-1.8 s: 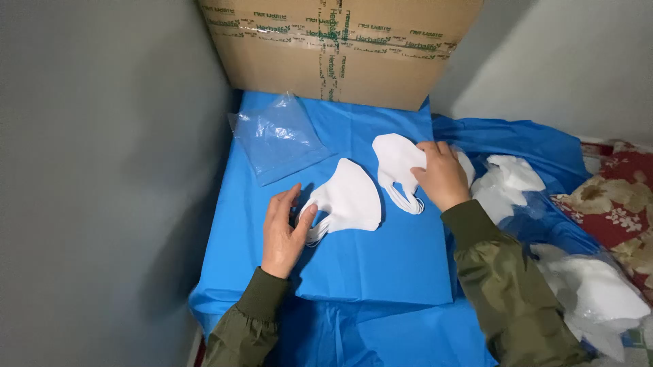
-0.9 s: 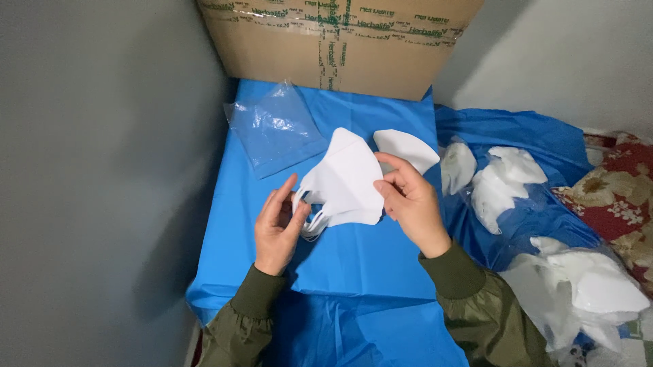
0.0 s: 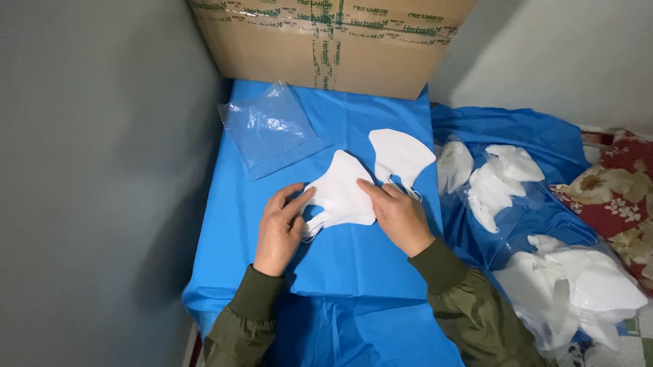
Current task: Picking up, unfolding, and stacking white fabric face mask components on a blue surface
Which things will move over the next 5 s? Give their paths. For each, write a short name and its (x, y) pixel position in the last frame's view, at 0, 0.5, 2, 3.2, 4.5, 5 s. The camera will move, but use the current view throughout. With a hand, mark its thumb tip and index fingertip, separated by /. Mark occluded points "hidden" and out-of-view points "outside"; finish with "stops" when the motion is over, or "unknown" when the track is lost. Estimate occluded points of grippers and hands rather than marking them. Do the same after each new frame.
white fabric face mask: (401, 155) (401, 155) (397, 154) (346, 186) stops
left hand: (293, 214)/(312, 186) (302, 211)/(309, 185) (309, 205)/(297, 179) (299, 205)/(302, 185) (308, 204)/(296, 179) (308, 204)/(297, 181)
right hand: (375, 197)/(359, 180) (380, 186)/(372, 171) (417, 154)/(419, 135) (373, 188)/(367, 167) (413, 159)/(423, 127) (414, 159)/(418, 140)

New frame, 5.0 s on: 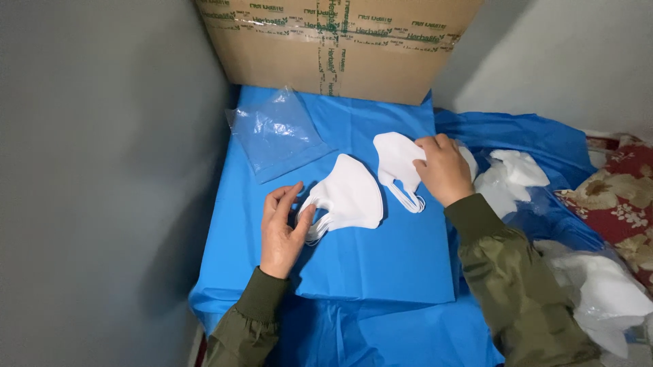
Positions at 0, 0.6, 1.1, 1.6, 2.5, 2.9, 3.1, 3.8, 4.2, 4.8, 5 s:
white fabric face mask: (399, 158) (345, 178) (350, 185) (347, 193) (351, 193) (351, 193) (351, 193) (351, 193) hidden hidden hidden
white fabric face mask: hidden (405, 157) (405, 157) (405, 157) (405, 157) (402, 159) (401, 157) (404, 145) (335, 186) (351, 187) (348, 192)
left hand: (312, 206)/(302, 184) (302, 228)/(285, 177) (306, 207)/(298, 184) (309, 214)/(313, 189) (321, 210)/(295, 176) (318, 211)/(295, 178) (316, 210)/(297, 179) (314, 210)/(299, 178) (315, 213)/(297, 182) (309, 206)/(306, 186) (312, 209)/(307, 188)
right hand: (418, 163)/(421, 144) (382, 176)/(377, 159) (380, 187)/(375, 164) (374, 193)/(362, 176) (415, 166)/(423, 140) (415, 168)/(423, 139) (413, 168)/(422, 138) (435, 149)/(436, 139) (369, 193)/(364, 169) (381, 191)/(379, 170) (379, 194)/(375, 174)

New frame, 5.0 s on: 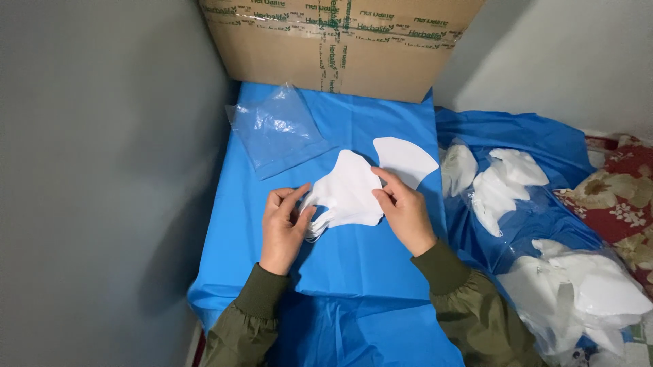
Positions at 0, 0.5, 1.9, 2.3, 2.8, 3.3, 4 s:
white fabric face mask: (406, 160) (406, 160) (399, 165) (368, 174) (355, 183) (348, 191) hidden
left hand: (311, 207)/(307, 186) (299, 213)/(318, 190) (317, 208)/(301, 179) (328, 213)/(300, 164) (307, 201)/(308, 188) (301, 203)/(301, 190) (343, 200)/(317, 185)
right hand: (379, 192)/(374, 172) (377, 197)/(363, 182) (416, 163)/(421, 156) (391, 182)/(386, 159) (382, 184)/(382, 156) (371, 188)/(367, 170) (369, 196)/(377, 176)

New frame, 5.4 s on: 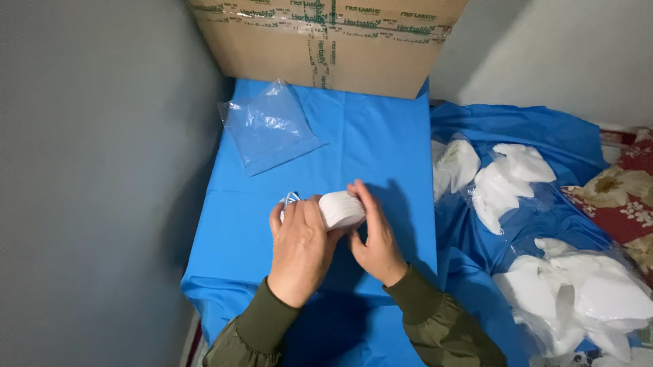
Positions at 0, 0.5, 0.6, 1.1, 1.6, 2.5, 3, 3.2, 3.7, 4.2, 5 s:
stack of white face masks: (338, 210) (338, 217) (337, 218) (337, 220) (339, 223) (335, 230) (326, 224) (324, 220) stops
left hand: (339, 232)/(319, 206) (340, 232)/(328, 214) (336, 225)/(329, 216) (346, 226)/(327, 217) (343, 230)/(325, 222) (340, 239)/(324, 226) (301, 259)/(295, 222) (287, 251)/(286, 228) (277, 195)/(267, 179) (265, 159)/(263, 141) (260, 165)/(268, 150)
right hand: (354, 229)/(355, 182) (349, 232)/(357, 194) (347, 233)/(352, 195) (349, 236)/(358, 196) (352, 238)/(356, 203) (370, 242)/(374, 195) (339, 222)/(344, 187) (337, 213)/(344, 184) stops

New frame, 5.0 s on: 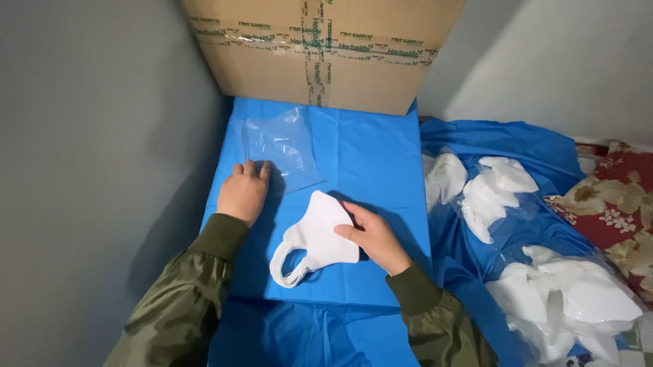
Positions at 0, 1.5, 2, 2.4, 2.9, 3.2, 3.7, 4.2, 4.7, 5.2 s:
stack of white face masks: (322, 233) (324, 239) (323, 229) (319, 231) (322, 234) (320, 236) (319, 226) (321, 223) (319, 220) (314, 216)
clear plastic bag: (278, 151) (299, 170) (301, 168) (301, 170) (302, 171) (298, 169) (304, 174) stops
left hand: (256, 181)/(265, 167) (289, 214)/(301, 203) (302, 213)/(305, 204) (302, 217)/(305, 205) (290, 213)/(301, 186) (290, 218)/(313, 199) (290, 217)/(265, 179) (320, 216)/(299, 206) (311, 215)/(302, 209) (304, 202)/(299, 206)
right hand: (332, 229)/(336, 200) (336, 234)/(340, 203) (334, 221)/(333, 192) (327, 224)/(323, 190) (330, 227)/(322, 204) (329, 222)/(320, 207) (327, 217)/(323, 201) (331, 212)/(327, 196) (333, 265)/(324, 197) (346, 226)/(322, 195)

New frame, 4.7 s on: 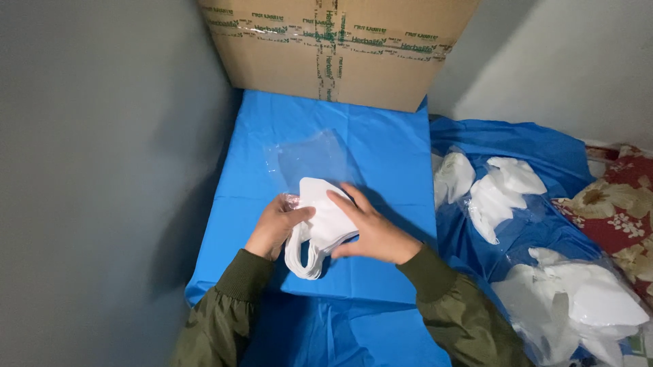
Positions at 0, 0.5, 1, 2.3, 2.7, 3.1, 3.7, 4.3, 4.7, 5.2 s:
stack of white face masks: (323, 215) (318, 211) (317, 209) (308, 173) (302, 167) (303, 170) (317, 180) stops
clear plastic bag: (311, 167) (311, 168) (310, 168) (299, 169) (295, 169) (302, 175) (315, 185) stops
left hand: (315, 210)/(306, 204) (309, 197)/(303, 201) (303, 207)/(300, 201) (296, 223)/(286, 182) (297, 222)/(283, 181) (285, 221)/(271, 184) (309, 205)/(315, 182) (315, 213)/(288, 179) (288, 228)/(278, 208) (288, 221)/(292, 205)
right hand: (335, 260)/(329, 192) (349, 222)/(326, 191) (348, 218)/(323, 186) (308, 185)/(283, 169) (309, 190)/(286, 167) (323, 202)/(300, 175) (328, 225)/(320, 191) (326, 226)/(325, 195) (334, 241)/(330, 216) (340, 222)/(329, 199)

